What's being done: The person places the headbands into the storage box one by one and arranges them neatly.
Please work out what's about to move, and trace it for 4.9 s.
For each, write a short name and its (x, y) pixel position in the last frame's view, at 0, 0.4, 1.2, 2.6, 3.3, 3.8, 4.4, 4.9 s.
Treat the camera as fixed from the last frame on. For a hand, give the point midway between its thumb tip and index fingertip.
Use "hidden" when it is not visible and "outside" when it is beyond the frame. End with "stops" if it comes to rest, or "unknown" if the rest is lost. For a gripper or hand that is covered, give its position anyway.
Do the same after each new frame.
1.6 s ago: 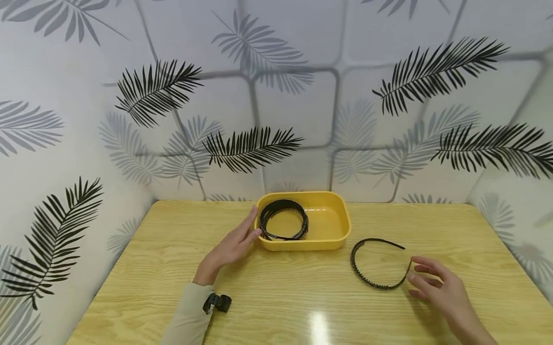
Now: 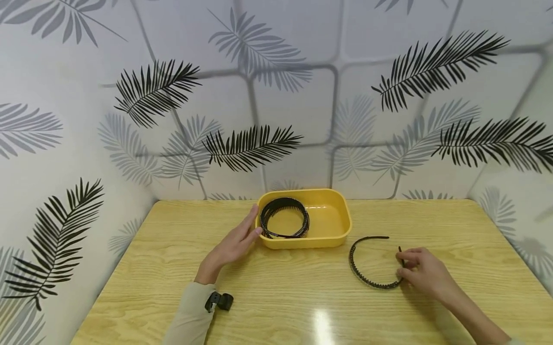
black toothed headband: (377, 263) (381, 258) (386, 248) (374, 224) (353, 212) (330, 204) (311, 198) (297, 199)
right hand: (388, 255) (394, 250) (396, 238) (390, 219) (369, 208) (347, 197) (328, 193) (315, 196)

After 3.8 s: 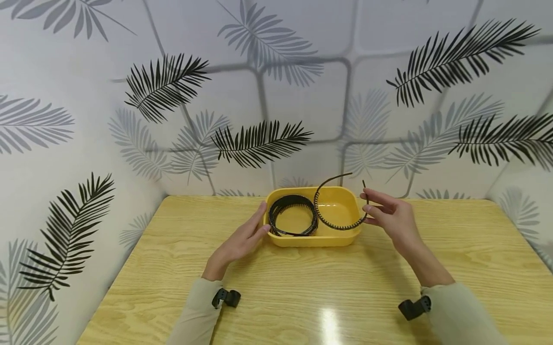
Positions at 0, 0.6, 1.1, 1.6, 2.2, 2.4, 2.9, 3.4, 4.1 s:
black toothed headband: (340, 202) (320, 196) (306, 197) (297, 202) (291, 208) (291, 209) stops
right hand: (358, 196) (338, 192) (324, 194) (314, 197) (308, 201) (308, 202) (307, 202) (307, 203) (309, 206)

